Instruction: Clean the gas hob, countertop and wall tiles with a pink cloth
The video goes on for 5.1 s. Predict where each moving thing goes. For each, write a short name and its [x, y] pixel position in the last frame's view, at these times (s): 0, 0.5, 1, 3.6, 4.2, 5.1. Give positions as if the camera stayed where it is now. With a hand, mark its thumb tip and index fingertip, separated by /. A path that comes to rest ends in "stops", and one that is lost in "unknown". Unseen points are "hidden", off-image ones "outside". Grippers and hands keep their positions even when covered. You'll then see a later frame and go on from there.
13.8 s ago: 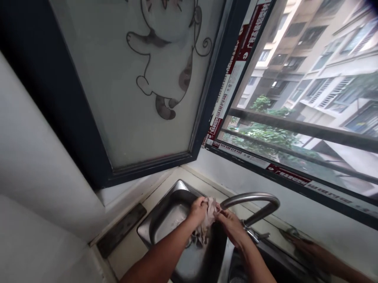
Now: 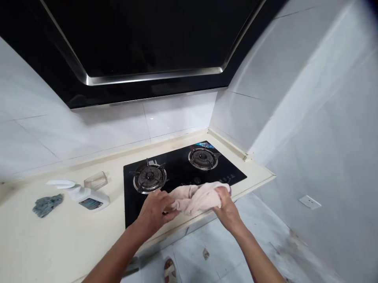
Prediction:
pink cloth: [198, 198] [183, 204] [127, 231] [251, 159] [247, 160] [251, 164]
left hand: [177, 217]/[173, 210] [176, 217]/[177, 204] [115, 239]/[105, 236] [228, 176]/[229, 175] stops
right hand: [212, 207]/[210, 194] [185, 206]/[195, 194] [126, 250]/[122, 239] [249, 164]/[248, 160] [253, 153]/[251, 155] [268, 152]/[262, 154]

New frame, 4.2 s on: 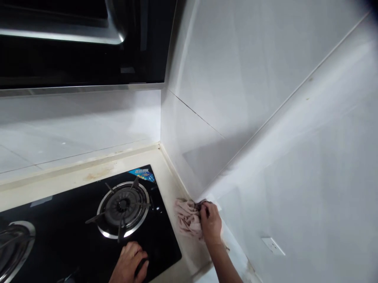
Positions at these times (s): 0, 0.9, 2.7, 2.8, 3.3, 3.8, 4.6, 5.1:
pink cloth: [191, 218] [199, 219] [162, 174] [161, 174] [140, 172] [127, 167] [144, 166] [102, 178]
left hand: [146, 261]/[148, 258] [145, 260]/[148, 260] [53, 275]/[58, 261] [63, 249]/[66, 235] [87, 222]/[81, 207] stops
right hand: [202, 207]/[201, 205] [225, 205]/[218, 202] [153, 166]/[156, 161] [151, 167]/[154, 162] [141, 171]/[137, 169] [107, 172]/[112, 173] [139, 169]/[139, 167] [81, 189]/[83, 189]

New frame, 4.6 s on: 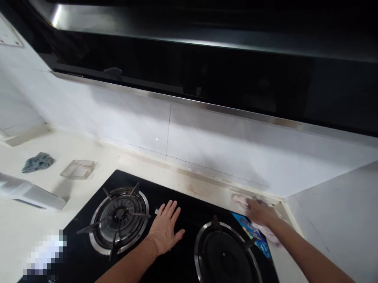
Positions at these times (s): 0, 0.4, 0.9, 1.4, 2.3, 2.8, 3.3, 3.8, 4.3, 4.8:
pink cloth: [255, 212] [202, 190] [255, 208] [169, 176] [258, 207] [278, 221] [264, 212] [233, 195] [205, 187] [247, 202]
right hand: [246, 211]/[243, 206] [182, 189]/[181, 188] [222, 197]/[221, 197] [146, 175]/[145, 172] [242, 203]/[243, 195] [305, 204]/[296, 203] [255, 196]/[251, 196] [196, 180]/[192, 177] [177, 172]/[171, 165] [265, 199]/[262, 196]

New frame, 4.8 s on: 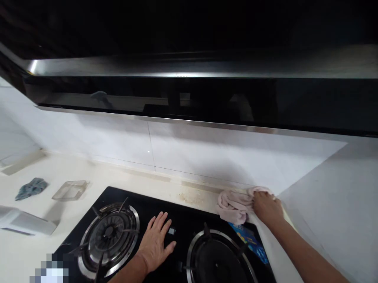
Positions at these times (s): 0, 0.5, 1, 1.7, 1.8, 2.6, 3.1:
pink cloth: [239, 205] [215, 199] [223, 202] [221, 199] [216, 196] [227, 204] [209, 199]
left hand: [173, 242]/[171, 221] [172, 242]/[172, 220] [214, 205]/[218, 192] [196, 196]/[195, 186] [186, 192]/[183, 183] [228, 200]/[226, 190] [175, 178]/[167, 176]
right hand: [255, 199]/[253, 197] [173, 189]/[168, 184] [219, 196]/[220, 194] [197, 193]/[191, 185] [196, 196]/[188, 190] [257, 238]/[254, 223] [255, 235]/[253, 222]

